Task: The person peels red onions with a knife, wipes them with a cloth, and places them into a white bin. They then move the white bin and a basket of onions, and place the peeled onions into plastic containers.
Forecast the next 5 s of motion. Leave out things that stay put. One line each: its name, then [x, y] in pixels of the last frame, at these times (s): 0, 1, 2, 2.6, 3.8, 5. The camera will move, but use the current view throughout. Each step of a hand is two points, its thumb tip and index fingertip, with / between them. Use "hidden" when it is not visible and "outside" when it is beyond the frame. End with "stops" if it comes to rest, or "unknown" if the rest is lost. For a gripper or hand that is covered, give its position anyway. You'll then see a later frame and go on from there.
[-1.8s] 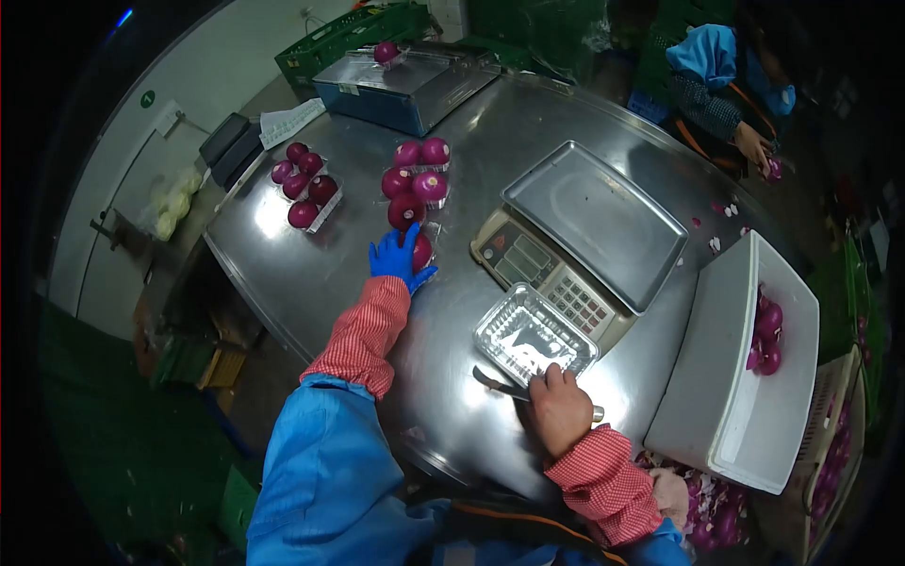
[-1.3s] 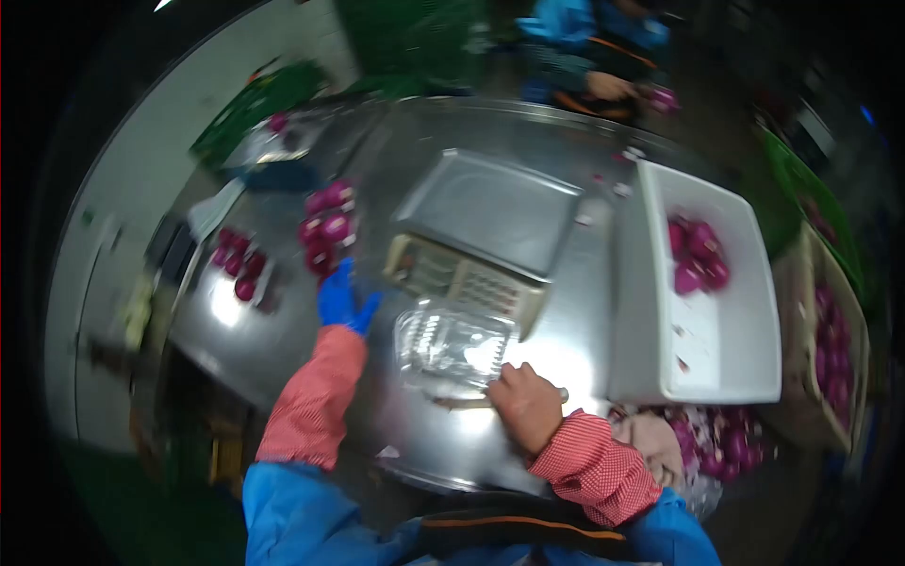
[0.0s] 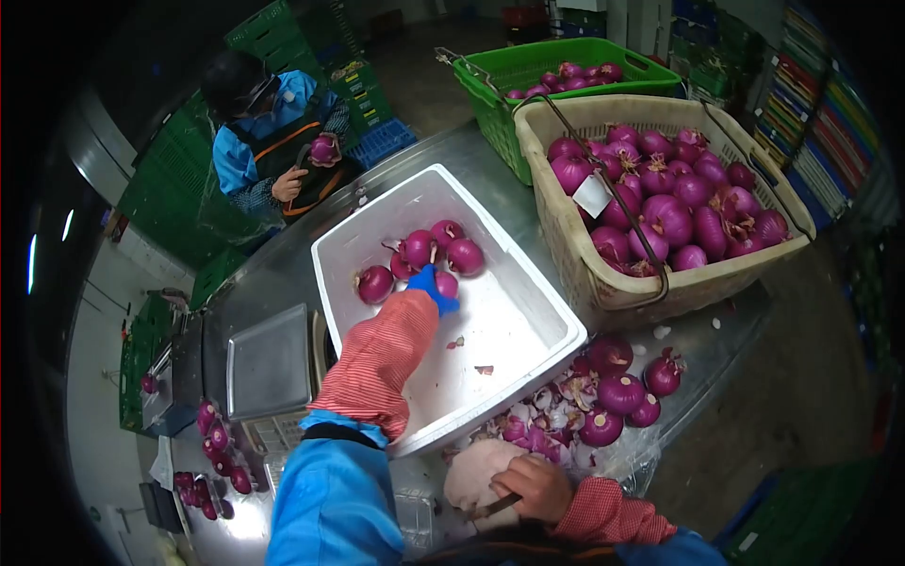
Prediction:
curved knife: [498, 505] hidden [499, 466] [516, 439] [493, 492] [535, 414]
beige cloth: [481, 478] [481, 478] [481, 478] [481, 478] [479, 498] [489, 483]
red onion: [443, 287] [434, 532] [448, 527] [459, 536] [436, 527] [464, 544]
left hand: [457, 307]/[437, 270] [425, 542]/[434, 470] [479, 539]/[447, 470] [486, 536]/[454, 476] [430, 493]/[472, 485] [441, 503]/[471, 482]
right hand: [497, 488]/[502, 481] [529, 471]/[512, 449] [508, 507]/[500, 493] [490, 520]/[494, 500] [460, 545]/[460, 533] [504, 472]/[500, 472]

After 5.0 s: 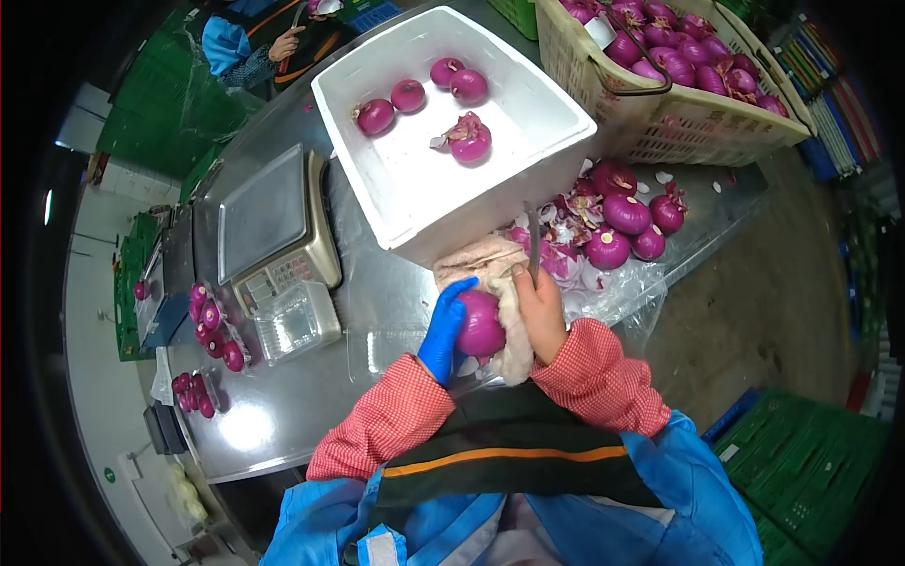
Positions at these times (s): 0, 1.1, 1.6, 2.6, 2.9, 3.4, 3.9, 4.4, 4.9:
curved knife: [534, 255] [493, 325] [539, 296] [496, 273] [523, 275] [504, 311] [533, 246] [544, 239] [555, 233]
red onion: [478, 324] [358, 345] stops
red onion with ragged skin: [470, 143] [470, 143] [470, 146] [469, 277] [457, 292] [463, 278] [474, 299] [467, 288] [499, 302]
left hand: [446, 299]/[477, 284] [354, 307]/[343, 275] [478, 168]/[491, 122] [468, 310]/[471, 224] [463, 335]/[452, 234] [487, 317]/[451, 224] [491, 345]/[480, 245] [460, 303]/[461, 256] [497, 305]/[499, 268]
right hand: [513, 271]/[508, 275] [500, 320]/[499, 292] [545, 286]/[547, 274] [533, 262]/[522, 231] [552, 276]/[543, 238] [498, 333]/[496, 312] [513, 279]/[508, 248] [496, 308]/[506, 252] [537, 254]/[539, 237]

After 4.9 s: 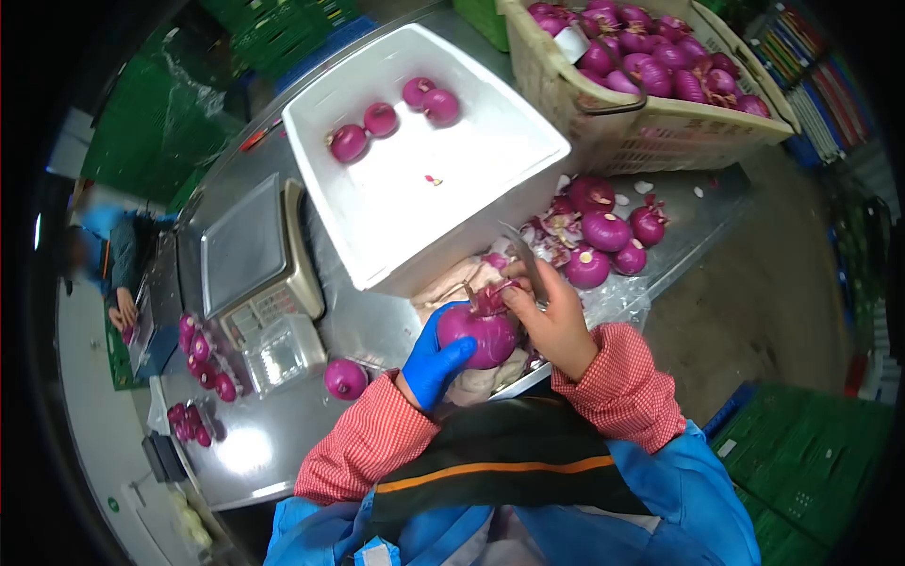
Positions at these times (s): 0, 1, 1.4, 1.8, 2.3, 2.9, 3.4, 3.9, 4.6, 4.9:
curved knife: [529, 266] [556, 259] [563, 247] [570, 233] [496, 272] [483, 325] [488, 335] [541, 300] [499, 334] [432, 343]
beige cloth: [474, 318] [474, 318] [474, 318] [474, 318] [474, 318] [474, 318] [474, 318] [474, 318] [462, 332] [468, 306]
red onion with ragged skin: [478, 334] [560, 220] stops
red onion: [380, 119] [383, 117] [384, 117] [434, 77] [465, 277] [456, 313] [449, 328] [432, 332] [396, 367] [444, 373]
left hand: [474, 343]/[475, 301] [419, 101]/[403, 84] [391, 134]/[380, 107] [424, 72]/[430, 71] [425, 267]/[477, 236] [427, 296]/[444, 257] [477, 361]/[439, 282] [458, 364]/[421, 287] [424, 387]/[385, 338] [472, 384]/[452, 341]
right hand: [511, 289]/[513, 270] [547, 267]/[548, 263] [549, 267]/[549, 260] [561, 239]/[560, 233] [531, 268]/[523, 240] [483, 333]/[487, 273] [511, 329]/[503, 302] [523, 312]/[529, 288] [483, 359]/[490, 348] [431, 352]/[441, 334]

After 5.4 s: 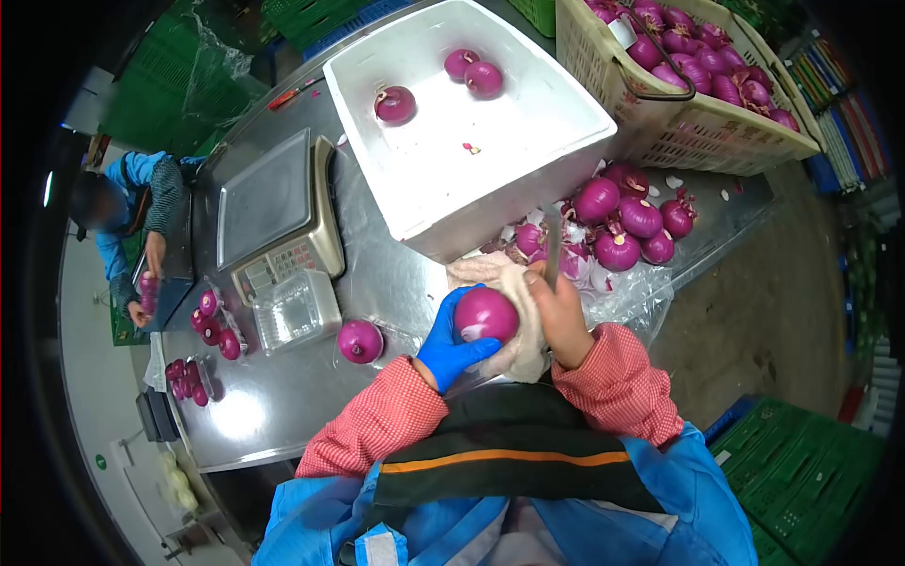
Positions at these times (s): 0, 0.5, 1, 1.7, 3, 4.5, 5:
curved knife: [553, 255] [513, 262] [494, 264] [482, 298] [391, 331] [477, 309] [491, 295]
beige cloth: [518, 314] [509, 320] [496, 299] [489, 300] [479, 308] stops
red onion: [361, 341] [361, 341] [361, 341] [361, 341] [256, 386] [229, 390] [229, 390]
red onion: [485, 318] [472, 321] [462, 324] [428, 340] hidden [244, 390] [244, 390]
clear plastic tray: [380, 347] [380, 347] [380, 347] [380, 347] [267, 390] [239, 390] [239, 390]
clear plastic tray: [296, 310] [296, 310] [296, 310] [296, 310] [296, 310] [282, 315] [404, 304]
left hand: [498, 348]/[469, 286] [427, 308]/[487, 305] [427, 313]/[467, 312] [430, 349]/[410, 319] [292, 396]/[285, 370] [355, 334]/[343, 340] [371, 115]/[370, 94]
right hand: [523, 282]/[518, 281] [496, 282]/[496, 278] [475, 284]/[479, 284] [473, 308]/[481, 294] [397, 350]/[399, 335] [470, 319]/[475, 303] [486, 307]/[490, 289]

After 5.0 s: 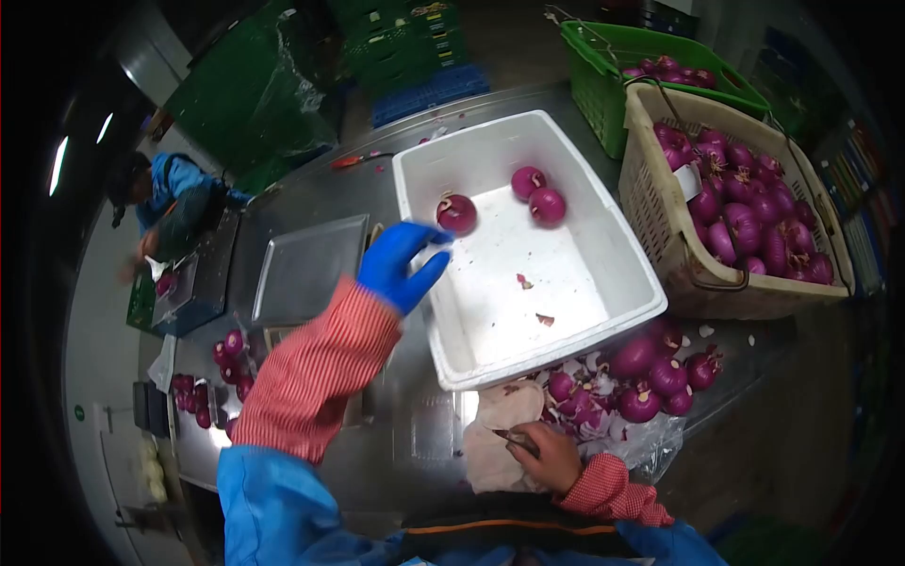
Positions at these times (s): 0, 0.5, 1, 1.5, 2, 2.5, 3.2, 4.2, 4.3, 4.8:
curved knife: [518, 440] [553, 412] [617, 371] [544, 436] [592, 420] [589, 429] [577, 439] [584, 422] [597, 429] [556, 463]
beige cloth: [499, 439] [499, 439] [499, 439] [499, 439] [499, 439] [499, 439] [499, 439] [499, 439] [499, 439] [508, 455]
dark red onion: [455, 215] [482, 238] [536, 287] [519, 440] [549, 450] [518, 442] [524, 454] [520, 466] [501, 455] [458, 447]
left hand: [439, 258]/[442, 236] [464, 221]/[458, 202] [523, 290]/[548, 246] [503, 461]/[535, 398] [545, 490]/[559, 408] [520, 477]/[508, 405] [534, 491]/[526, 409] [536, 500]/[530, 425] [514, 490]/[505, 416] [475, 475]/[451, 416]
right hand: [510, 450]/[517, 435] [550, 421]/[551, 411] [607, 387]/[606, 374] [579, 427]/[577, 400] [562, 458]/[574, 399] [567, 451]/[575, 417] [571, 455]/[578, 431] [566, 431]/[562, 420] [576, 440]/[579, 431] [517, 489]/[525, 481]

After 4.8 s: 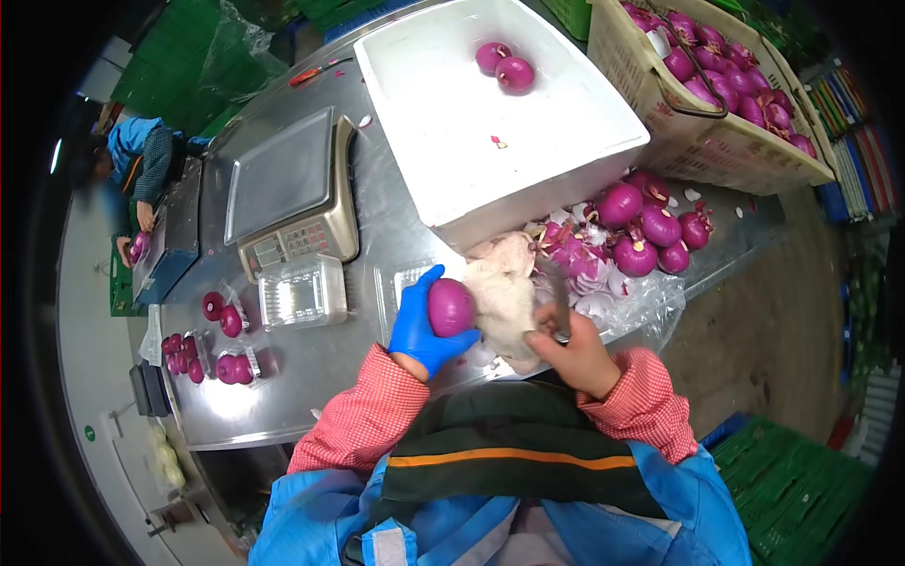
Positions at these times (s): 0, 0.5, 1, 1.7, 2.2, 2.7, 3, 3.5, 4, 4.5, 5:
curved knife: [560, 304] [533, 254] [550, 268] [549, 306] [551, 301] [552, 295] [544, 320] [577, 282] [546, 316] [552, 325] [556, 325]
beige cloth: [506, 300] [522, 315] [565, 303] stops
dark red onion: [450, 307] [493, 311] [472, 288] [495, 288] [496, 287] [495, 287] [491, 284] [499, 289] [495, 290] [497, 291] [501, 298]
left hand: [473, 335]/[438, 269] [491, 326]/[494, 270] [452, 279]/[477, 266] [487, 287]/[495, 259] [491, 286]/[495, 260] [493, 287]/[494, 260] [491, 285]/[491, 258] [496, 287]/[498, 264] [488, 290]/[495, 260] [493, 291]/[495, 260] [494, 295]/[496, 265]
right hand: [523, 340]/[529, 331] [522, 271]/[519, 267] [550, 299]/[557, 285] [576, 313]/[572, 287] [576, 310]/[573, 281] [576, 309]/[572, 280] [574, 324]/[568, 295] [553, 322]/[546, 310] [575, 322]/[570, 300] stops

